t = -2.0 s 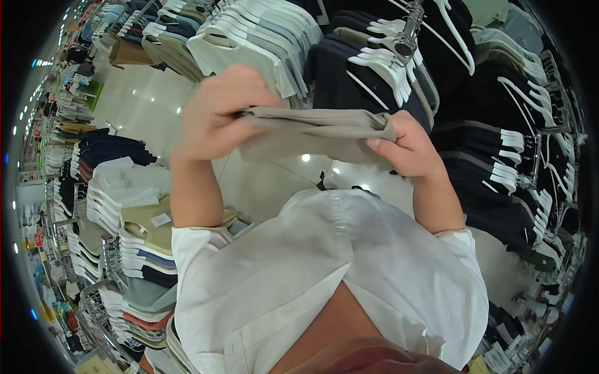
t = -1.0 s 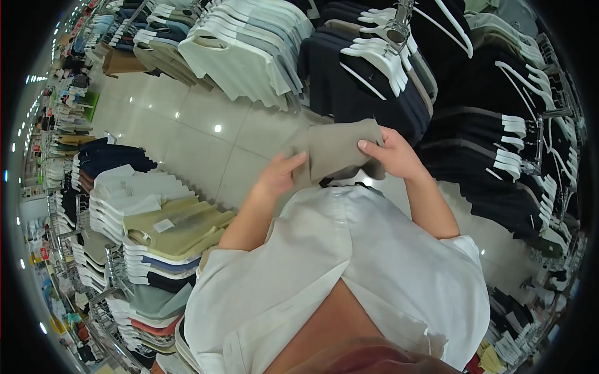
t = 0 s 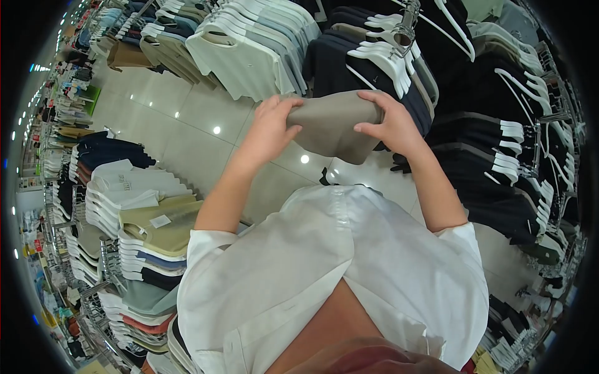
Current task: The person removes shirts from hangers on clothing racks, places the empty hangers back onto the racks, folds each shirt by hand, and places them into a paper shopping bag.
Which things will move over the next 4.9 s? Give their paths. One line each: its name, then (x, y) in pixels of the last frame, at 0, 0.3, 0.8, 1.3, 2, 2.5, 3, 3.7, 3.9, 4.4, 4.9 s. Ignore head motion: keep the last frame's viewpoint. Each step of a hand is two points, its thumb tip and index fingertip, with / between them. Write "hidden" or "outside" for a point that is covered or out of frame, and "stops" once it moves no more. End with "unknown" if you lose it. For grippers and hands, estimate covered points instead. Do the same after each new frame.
taupe shirt: (335, 124) (325, 123) (318, 120) (298, 79) (313, 118) (318, 131) (330, 160) (336, 154) (326, 140) (346, 152) (321, 146)
left hand: (297, 127)/(300, 104) (292, 108)/(289, 98) (269, 91)/(246, 78) (296, 111)/(321, 111) (289, 107)/(325, 97) (286, 109)/(322, 97) (306, 115)/(337, 113) (309, 122)/(344, 121) (293, 119)/(331, 116) (343, 123)/(330, 96) (310, 83)/(302, 89)
right hand: (360, 121)/(359, 97) (361, 118)/(363, 106) (336, 102)/(344, 106) (266, 140)/(273, 121) (355, 86)/(340, 95) (352, 137)/(364, 101) (292, 130)/(297, 121) (310, 81)/(320, 81) (339, 91)/(351, 70) (353, 104)/(323, 109) (339, 104)/(307, 111)

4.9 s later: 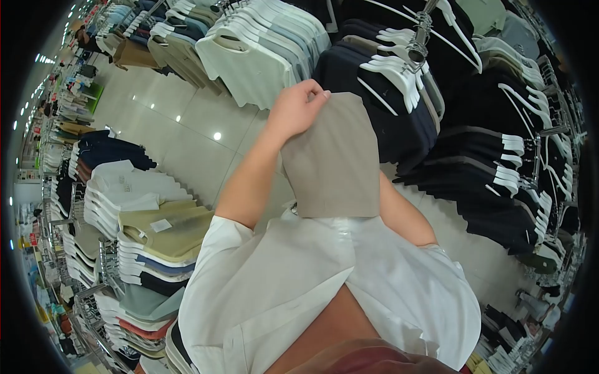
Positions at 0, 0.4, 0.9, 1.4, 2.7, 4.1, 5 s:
taupe shirt: (334, 157) (340, 131) (293, 113) (237, 128) (188, 104) (132, 112) (112, 85)
left hand: (328, 95)/(318, 99) (261, 120)/(300, 120) (246, 128)/(268, 120) (223, 133)/(239, 124) (183, 115)/(188, 109) (123, 134)/(123, 130) (100, 100)/(100, 97)
right hand: (352, 117)/(320, 122) (362, 96)/(325, 99) (338, 92)/(292, 92) (256, 152)/(264, 138) (180, 90)/(182, 87) (125, 90)/(129, 94) (112, 66)/(114, 70)

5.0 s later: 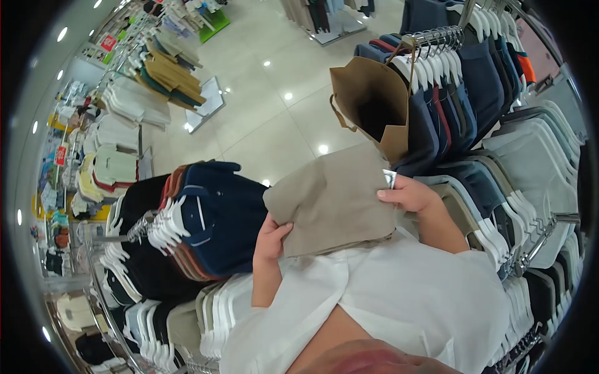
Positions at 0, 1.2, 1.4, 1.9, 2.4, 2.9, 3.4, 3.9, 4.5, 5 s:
taupe shirt: (332, 201) (372, 109) (374, 107) (374, 110) (374, 110) hidden hidden hidden hidden hidden
left hand: (291, 225)/(287, 201) (347, 88)/(359, 85) (352, 82)/(366, 66) (356, 97)/(375, 82) (360, 177)/(404, 158) (384, 306)/(409, 305) (410, 356)/(423, 357) (453, 368)/(465, 364) (490, 367)/(502, 362) (496, 373)/(510, 370)
right hand: (377, 193)/(363, 184) (373, 110)/(375, 110) (387, 114)/(402, 129) (370, 101)/(388, 109) (363, 170)/(406, 160) (386, 313)/(408, 310) (411, 359)/(421, 360) (456, 371)/(465, 370) outside (506, 369)/(513, 366)

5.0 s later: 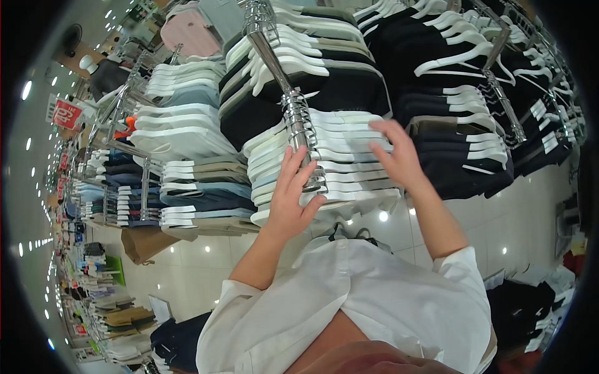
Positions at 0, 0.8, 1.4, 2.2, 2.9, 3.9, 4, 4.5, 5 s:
black shirt: (309, 95) (309, 95) (309, 95) (309, 98) (303, 94) (359, 113) (372, 121) (430, 174) (462, 291)
white plastic hanger: (288, 65) (288, 65) (288, 65) (282, 63) (280, 60) (353, 75) (368, 79) (459, 128) (494, 274)
left hand: (324, 195)/(315, 162) (324, 197)/(312, 161) (329, 169)/(301, 138) (321, 161)/(296, 137) (320, 162)/(296, 137) (319, 162)/(294, 136) (318, 162)/(294, 137) (317, 160)/(295, 136) (424, 273)/(432, 252)
right hand: (373, 146)/(373, 126) (353, 137)/(356, 121) (352, 132)/(354, 130) (360, 89)/(364, 71) (335, 81)/(341, 71) (403, 122)/(407, 124) (415, 130)/(418, 132) (468, 196)/(467, 195) (504, 298)/(510, 291)

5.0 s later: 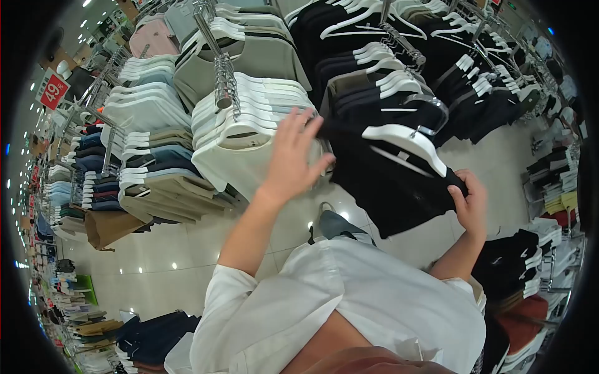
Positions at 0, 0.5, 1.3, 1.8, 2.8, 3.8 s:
black shirt: (388, 182) (319, 242) (267, 222) (278, 206) (229, 177) (236, 189)
white plastic hanger: (407, 140) (319, 202) (279, 200) (228, 146) (274, 37) (202, 50)
left hand: (329, 155)/(317, 116) (296, 202)/(287, 195) (222, 227)/(222, 215) (247, 216)/(250, 198) (230, 185)/(227, 178) (219, 204)/(215, 196)
right hand: (448, 186)/(455, 180) (367, 213)/(361, 176) (329, 185)/(333, 176) (348, 148)/(336, 137) (322, 41)/(320, 49) (223, 41)/(226, 36)

